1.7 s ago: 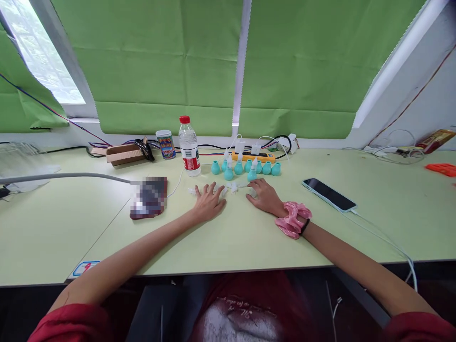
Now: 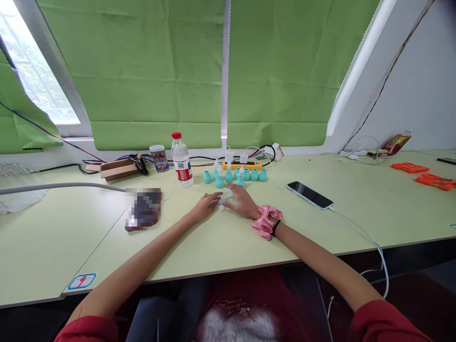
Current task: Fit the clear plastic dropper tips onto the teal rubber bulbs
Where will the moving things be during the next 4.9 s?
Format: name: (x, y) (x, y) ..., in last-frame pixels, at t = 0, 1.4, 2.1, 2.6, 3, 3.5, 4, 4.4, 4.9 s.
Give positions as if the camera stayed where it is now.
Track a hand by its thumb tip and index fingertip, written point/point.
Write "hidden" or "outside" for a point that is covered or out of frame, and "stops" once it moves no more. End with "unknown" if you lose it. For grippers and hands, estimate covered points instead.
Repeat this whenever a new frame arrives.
clear plastic dropper tip: hidden hidden hidden hidden hidden (239, 200) (242, 198) (239, 194) (231, 194)
small clear plastic nozzle: hidden hidden hidden hidden (219, 201) (218, 201) (218, 200) (219, 198) (227, 195)
left hand: (217, 202)/(224, 195) (228, 195)/(236, 192) (222, 198)/(230, 194) (221, 194)/(221, 195) (224, 203)/(225, 201) (224, 204)/(224, 203) (225, 201)/(225, 203) (226, 199)/(226, 199) (228, 196)/(228, 194)

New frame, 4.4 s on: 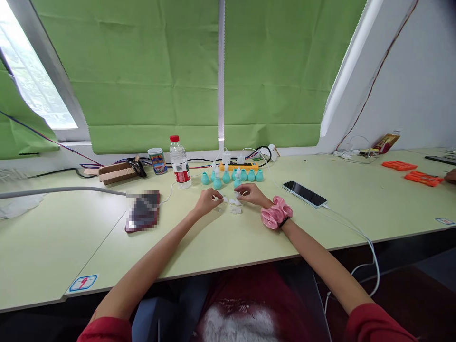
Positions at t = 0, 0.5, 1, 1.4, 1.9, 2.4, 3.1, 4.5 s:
small clear plastic nozzle: (217, 199) (224, 195) (225, 195) (226, 195) (226, 195) (226, 196) (226, 195) hidden
left hand: (224, 199)/(224, 199) (226, 196)/(226, 194) (226, 196)/(225, 195) (226, 196)/(227, 194) (227, 197)/(227, 194) (228, 199)/(227, 196) (228, 196)/(229, 192) (224, 191)/(228, 191)
right hand: (238, 198)/(234, 192) (232, 198)/(229, 192) (229, 195)/(228, 192) stops

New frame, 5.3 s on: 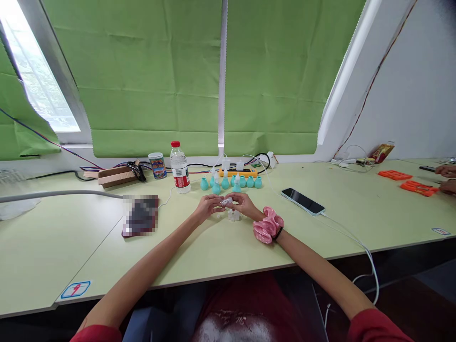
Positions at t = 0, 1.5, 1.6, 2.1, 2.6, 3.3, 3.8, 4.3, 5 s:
teal rubber bulb: (204, 184) (208, 185) (208, 185) (208, 192) (210, 202) (211, 209) (217, 212) (210, 207) (210, 209)
clear plastic dropper tip: (227, 201) (233, 192) (234, 192) (227, 198) (222, 198) (222, 208) (225, 209) (220, 205) (221, 208)
left hand: (223, 200)/(223, 200) (210, 176)/(207, 172) (210, 177)/(208, 174) (211, 195)/(209, 188) (220, 204)/(219, 196) (221, 214)/(220, 206) (225, 216)/(224, 206) (217, 209)/(219, 203) (221, 214)/(220, 209)
right hand: (226, 206)/(225, 199) (231, 196)/(231, 191) (232, 195)/(231, 191) (226, 200)/(223, 195) (225, 201)/(222, 196) (222, 212)/(218, 207) (224, 209)/(224, 215) (233, 206)/(235, 206) (229, 211)/(229, 205)

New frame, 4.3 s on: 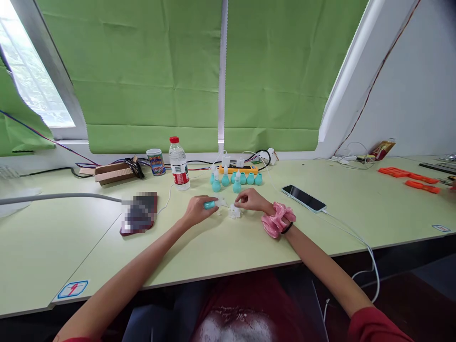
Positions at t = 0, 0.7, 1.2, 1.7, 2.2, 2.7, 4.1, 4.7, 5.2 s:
teal rubber bulb: (210, 204) (210, 206) (212, 209) (217, 214) (225, 206) (256, 193) stops
clear plastic dropper tip: (220, 202) (221, 205) (222, 209) (225, 212) (232, 195) (257, 183) stops
small clear plastic cap: (234, 204) (231, 203) (228, 208) (229, 210) (235, 190) (257, 179) stops
clear plastic dropper tip: hidden (234, 224) (234, 224) (234, 224) (234, 224) (234, 224) (230, 216) (226, 212) (226, 212)
small clear plastic nozzle: hidden hidden hidden hidden hidden (207, 206) (215, 212) (218, 209) (221, 211)
left hand: (218, 207)/(219, 200) (222, 212)/(220, 206) (226, 215)/(223, 207) (229, 217)/(226, 208) (221, 198)/(225, 191) (211, 211)/(210, 205) (220, 212)/(222, 213) (219, 211)/(223, 207) (221, 214)/(226, 212)
right hand: (234, 204)/(236, 203) (230, 208)/(230, 202) (228, 213)/(231, 209) (231, 214)/(233, 211) (236, 186)/(236, 189) (254, 178)/(256, 179) (230, 220)/(227, 215) (229, 216)/(226, 214) (227, 213)/(227, 216)

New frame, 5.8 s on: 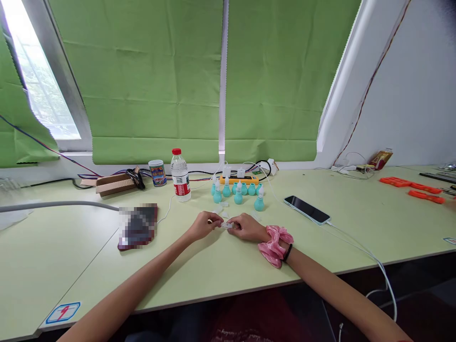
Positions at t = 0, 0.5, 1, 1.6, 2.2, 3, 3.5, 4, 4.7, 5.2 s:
right hand: (230, 230)/(227, 228) (229, 231)/(226, 228) (228, 230)/(226, 229) (226, 231)/(227, 231) (224, 233)/(227, 233) (224, 232)/(225, 232) (225, 232)/(226, 232) (225, 232)/(226, 232) (225, 225)/(222, 219) (225, 226)/(221, 220)

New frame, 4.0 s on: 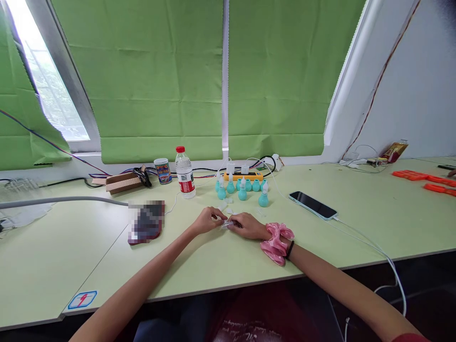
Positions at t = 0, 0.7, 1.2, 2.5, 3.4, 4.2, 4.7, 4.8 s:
teal rubber bulb: (262, 185) (262, 185) (262, 185) (263, 185) (239, 218) (240, 220) (242, 217) (242, 215)
clear plastic dropper tip: (228, 223) (228, 216) (228, 217) (225, 210) (227, 215) (228, 219) (228, 209) (229, 210)
left hand: (224, 221)/(229, 220) (225, 210)/(229, 212) (227, 215)/(230, 220) (223, 212)/(226, 207) (224, 215)/(226, 213) (231, 221)/(232, 217) (219, 202)/(223, 198) (216, 206)/(219, 198)
right hand: (229, 227)/(230, 227) (229, 221)/(226, 214) (229, 222)/(225, 216) (263, 170)/(264, 169) (236, 221)/(234, 217) (235, 228)/(232, 226) (231, 217)/(235, 219) (232, 213)/(237, 217)

